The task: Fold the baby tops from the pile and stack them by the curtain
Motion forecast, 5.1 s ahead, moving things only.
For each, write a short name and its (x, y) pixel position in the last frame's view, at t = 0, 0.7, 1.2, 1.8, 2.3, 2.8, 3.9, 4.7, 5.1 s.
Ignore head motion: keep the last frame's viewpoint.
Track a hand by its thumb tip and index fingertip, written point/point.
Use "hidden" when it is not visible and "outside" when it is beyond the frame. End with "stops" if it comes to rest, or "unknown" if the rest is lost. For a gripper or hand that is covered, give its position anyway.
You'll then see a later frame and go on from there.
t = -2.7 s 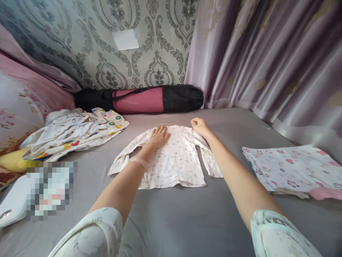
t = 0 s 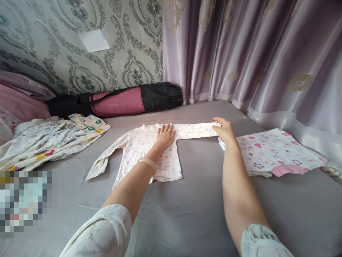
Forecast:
pale pink patterned long-sleeved baby top: (149, 151) (150, 151) (151, 151) (152, 152) (152, 153) (153, 153) (156, 149) stops
left hand: (174, 131)/(173, 125) (172, 132)/(172, 126) (175, 131)/(171, 125) (176, 132)/(172, 125) (166, 134)/(163, 128) (98, 152)/(97, 153) (73, 166)/(81, 159) (79, 147)/(77, 147) (79, 151)/(78, 148)
right hand: (212, 127)/(212, 119) (178, 131)/(176, 126) (188, 132)/(190, 127) (200, 130)/(202, 126) unknown

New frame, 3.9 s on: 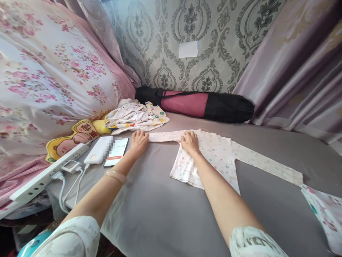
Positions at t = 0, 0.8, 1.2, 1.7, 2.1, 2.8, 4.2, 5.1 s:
left hand: (143, 141)/(147, 138) (149, 129)/(148, 128) (147, 131)/(146, 129) (145, 131)/(147, 128) (144, 131)/(147, 129) (145, 133)/(147, 130) (150, 125)/(147, 124) (182, 119)/(179, 119)
right hand: (183, 137)/(184, 134) (185, 135)/(184, 132) (180, 136)/(183, 131) (177, 136)/(183, 131) (158, 134)/(165, 129) (172, 129)/(170, 130) (175, 139)/(184, 130) unknown

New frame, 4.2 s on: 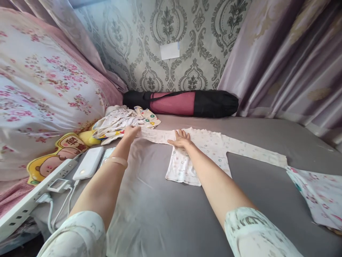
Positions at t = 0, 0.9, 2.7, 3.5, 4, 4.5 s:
left hand: (140, 129)/(138, 129) (172, 120)/(169, 120) (175, 139)/(176, 133) (176, 140)/(176, 138) (187, 140)/(186, 135) (186, 140)/(180, 133)

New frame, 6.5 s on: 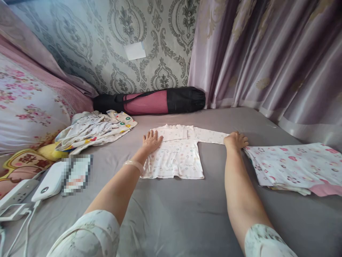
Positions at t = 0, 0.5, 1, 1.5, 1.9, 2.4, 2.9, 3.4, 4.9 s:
left hand: (162, 137)/(156, 131) (162, 136)/(158, 132) (187, 130)/(187, 129) (194, 127)/(193, 130) (187, 136)/(184, 134) (169, 128)/(168, 132) (157, 129)/(158, 131) (152, 133)/(154, 128) (154, 134)/(156, 128)
right hand: (232, 137)/(235, 135) (226, 136)/(223, 131) (209, 131)/(211, 130) (194, 123)/(192, 129) (202, 119)/(192, 126) (207, 124)/(202, 126) (195, 131)/(191, 128) (189, 136)/(187, 130) (193, 129)/(191, 128)

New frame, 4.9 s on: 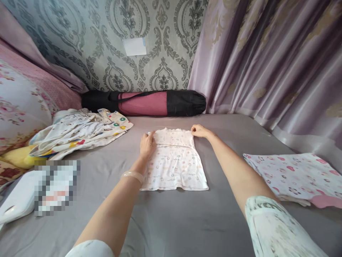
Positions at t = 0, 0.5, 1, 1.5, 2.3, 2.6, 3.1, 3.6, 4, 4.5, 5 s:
left hand: (152, 138)/(154, 132) (163, 139)/(163, 133) (164, 140)/(160, 134) (170, 137)/(168, 129) (165, 136)/(161, 131) (163, 136)/(159, 132) (151, 157)/(148, 151) (149, 174)/(142, 177) (142, 176)/(138, 173) (137, 189)/(144, 178) (144, 175)/(143, 176)
right hand: (192, 134)/(190, 133) (175, 140)/(174, 133) (185, 139)/(188, 133) (174, 138)/(173, 131) (179, 136)/(181, 130) (182, 136)/(185, 130) (184, 160)/(182, 150) (184, 179)/(178, 166) (197, 189)/(186, 182) (208, 190)/(197, 183) (203, 185)/(195, 179)

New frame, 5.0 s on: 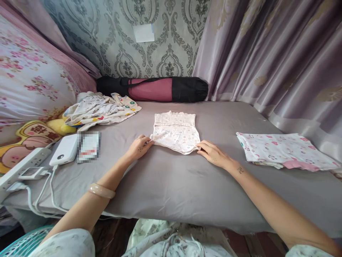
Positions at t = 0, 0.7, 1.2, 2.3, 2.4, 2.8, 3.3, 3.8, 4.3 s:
pale pink patterned long-sleeved baby top: (175, 132) (175, 126) (177, 123) stops
left hand: (153, 142)/(152, 145) (152, 127)/(151, 131) (155, 117)/(156, 120) (158, 113)/(157, 115) (158, 114)/(156, 116) (156, 115)/(154, 117) (175, 119)/(175, 115) (171, 119)/(168, 115) (165, 119)/(161, 115)
right hand: (200, 151)/(194, 147) (203, 132)/(201, 132) (199, 120)/(198, 120) (196, 115)/(198, 116) (196, 115)/(198, 117) (198, 115)/(198, 118) (177, 119)/(175, 114) (179, 120)/(179, 115) (188, 120)/(191, 115)

